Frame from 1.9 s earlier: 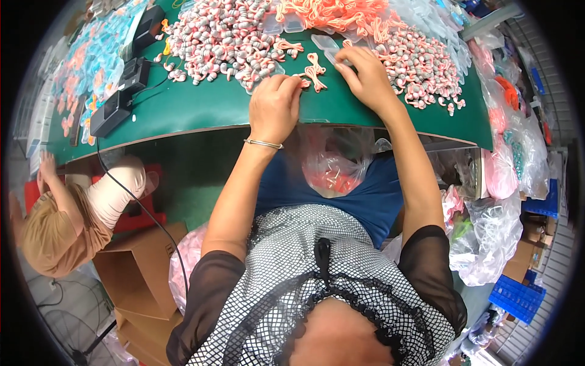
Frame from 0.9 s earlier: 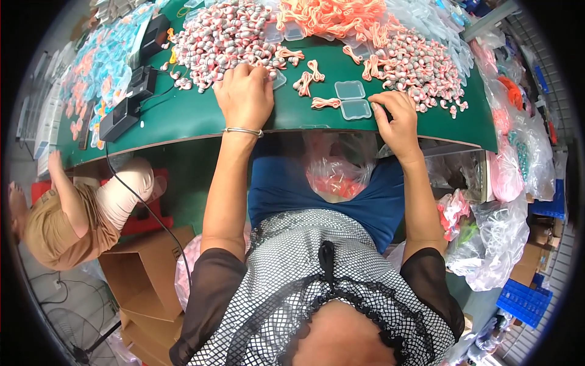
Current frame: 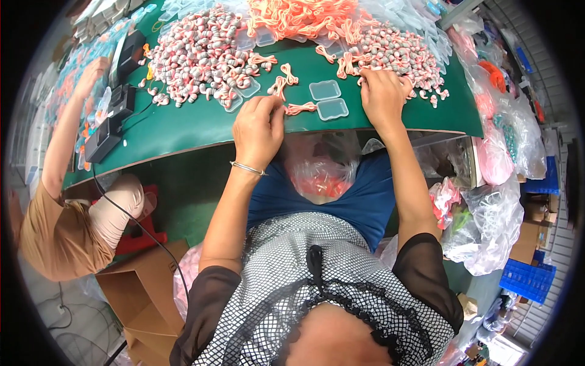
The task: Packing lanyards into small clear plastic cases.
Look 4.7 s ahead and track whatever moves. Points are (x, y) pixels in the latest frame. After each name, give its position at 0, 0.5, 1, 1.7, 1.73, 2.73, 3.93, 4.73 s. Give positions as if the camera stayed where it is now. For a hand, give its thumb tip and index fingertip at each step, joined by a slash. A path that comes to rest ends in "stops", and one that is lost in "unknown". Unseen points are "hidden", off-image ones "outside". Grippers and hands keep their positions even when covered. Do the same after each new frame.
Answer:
clear hinged plastic case: (329, 100) (329, 100) (325, 100) (325, 99) (325, 99) (331, 106) (349, 157) hidden
bundled orange lanyard: (301, 108) (301, 104) (302, 101) (330, 102) (331, 102) (331, 105) hidden hidden
clear hinged plastic case: (335, 47) (335, 47) (335, 47) (335, 47) (335, 47) (335, 47) (335, 47) (318, 66)
left hand: (282, 108)/(280, 102) (326, 111)/(324, 103) (294, 111)/(293, 101) (325, 121)/(319, 97) (325, 121)/(319, 97) (325, 120)/(320, 97) (345, 163)/(344, 153) (272, 93)/(269, 87)
right hand: (363, 82)/(363, 73) (338, 108)/(339, 102) (339, 101)/(335, 95) (334, 105)/(332, 96) (335, 105)/(333, 95) (344, 95)/(344, 88) (337, 65)/(337, 53) (329, 78)/(320, 49)

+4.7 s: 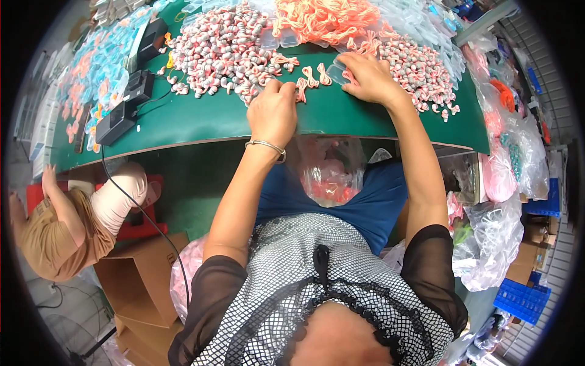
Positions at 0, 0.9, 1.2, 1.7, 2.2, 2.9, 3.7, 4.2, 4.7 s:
clear hinged plastic case: (338, 73) (339, 75) (351, 60) (341, 106) (342, 112) (341, 112) (340, 111) (342, 113) (345, 121)
bundled orange lanyard: hidden (361, 89) (361, 89) (361, 89) (361, 89) (367, 97) (343, 114) (343, 117) hidden
gray and pink earplug: hidden hidden hidden (308, 105) (334, 117) (335, 121) (336, 122) (337, 122) hidden
gray and pink earplug: hidden hidden hidden hidden (381, 104) (346, 123) (346, 122) (347, 124) hidden
left hand: (293, 94)/(290, 88) (291, 100)/(290, 91) (292, 98)/(294, 90) (302, 110)/(306, 102) (326, 119)/(330, 113) (335, 128)/(335, 105) (335, 133)/(333, 111) (336, 133)/(335, 106) (340, 127)/(334, 118)
right hand: (347, 85)/(341, 57) (340, 72)/(336, 47) (358, 65)/(352, 51) (339, 131)/(332, 123) (386, 105)/(388, 100) (379, 100)/(378, 93) (356, 118)/(357, 113) (352, 100)/(349, 90) (345, 130)/(345, 117)

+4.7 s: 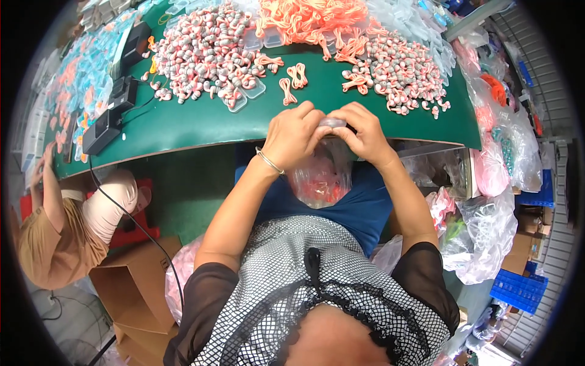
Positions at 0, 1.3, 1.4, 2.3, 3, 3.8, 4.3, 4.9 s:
bunch of clear plastic cases: hidden (391, 8) (391, 8) (372, 9) (365, 10) (328, 60) (336, 73) (345, 69)
left hand: (328, 130)/(321, 120) (285, 114)/(288, 105) (282, 116)/(285, 107) (277, 124)/(280, 111) (291, 107)/(289, 87) (314, 101)/(310, 98) (296, 112)/(293, 109) (270, 112)/(264, 104)
right hand: (332, 132)/(332, 119) outside outside outside/(361, 4) outside (315, 89)/(324, 42) (333, 108)/(333, 71) (328, 129)/(334, 121)

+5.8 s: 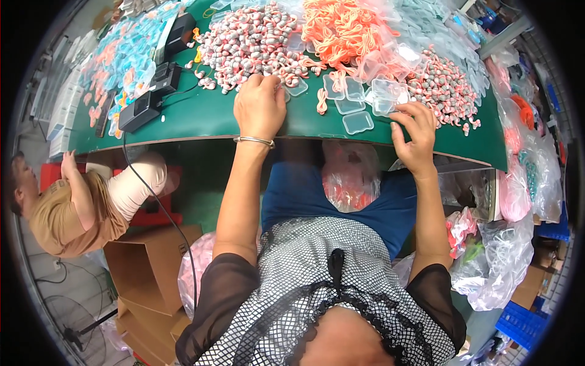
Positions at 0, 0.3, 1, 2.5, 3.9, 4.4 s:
clear hinged plastic case: (354, 113) (354, 113) (354, 113) (355, 115) (336, 123) (338, 122)
bundled orange lanyard: (322, 101) (322, 101) (322, 101) (322, 101) (340, 114) (340, 126)
gray and pink earplug: hidden hidden hidden (352, 124) (333, 131) hidden
gray and pink earplug: hidden hidden hidden (359, 124) (344, 132) (344, 132)
left hand: (279, 88)/(276, 82) (285, 89)/(284, 86) (307, 121)/(311, 117) (350, 128)/(347, 120) (334, 146)/(330, 125) (335, 144)/(330, 124)
right hand: (392, 126)/(393, 117) (411, 128)/(410, 123) (423, 117)/(426, 112) (364, 123)/(365, 119) (347, 118)/(344, 107) (350, 118)/(344, 108)

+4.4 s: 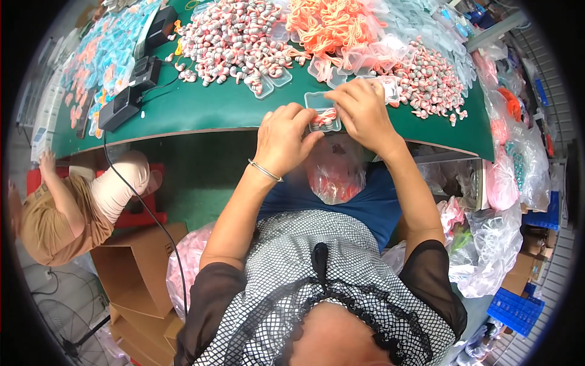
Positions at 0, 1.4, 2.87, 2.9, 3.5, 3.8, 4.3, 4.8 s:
clear hinged plastic case: (323, 112) (349, 162) hidden hidden hidden hidden hidden hidden
clear hinged plastic case: hidden (351, 99) (331, 109) stops
gray and pink earplug: hidden hidden hidden hidden hidden hidden (289, 99) (300, 106)
gray and pink earplug: hidden hidden hidden hidden hidden hidden (405, 104) (332, 118)
left hand: (319, 135)/(314, 115) (345, 171)/(338, 161) (274, 86)/(271, 77) (273, 86)/(270, 78) (270, 64)/(271, 66) (279, 75)/(274, 76) (287, 99)/(283, 91) (325, 113)/(319, 107)
right hand: (334, 108)/(328, 98) (355, 113)/(357, 86) (351, 133)/(342, 124) (352, 132)/(344, 123) (419, 106)/(417, 99) (404, 101)/(405, 94) (406, 106)/(408, 99) (334, 122)/(338, 118)

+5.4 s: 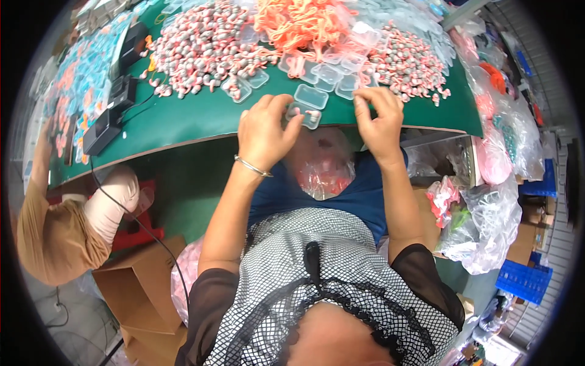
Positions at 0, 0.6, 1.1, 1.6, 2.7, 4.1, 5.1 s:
clear hinged plastic case: (307, 106) (301, 107) (303, 104) (304, 106) (302, 108) (304, 121) (312, 130)
bundled orange lanyard: (368, 81) (371, 88) (375, 98) (302, 103) (303, 110) hidden hidden
left hand: (299, 117)/(292, 103) (294, 130)/(294, 103) (300, 128)/(294, 101) (302, 129)/(294, 101) (301, 132)/(292, 108) (299, 125)/(294, 112) (310, 134)/(304, 121)
right hand: (356, 99)/(356, 95) (378, 95)/(382, 91) (380, 98)/(381, 90) (314, 106)/(312, 100) (313, 96)/(309, 86) (310, 129)/(308, 113) (313, 138)/(316, 123)

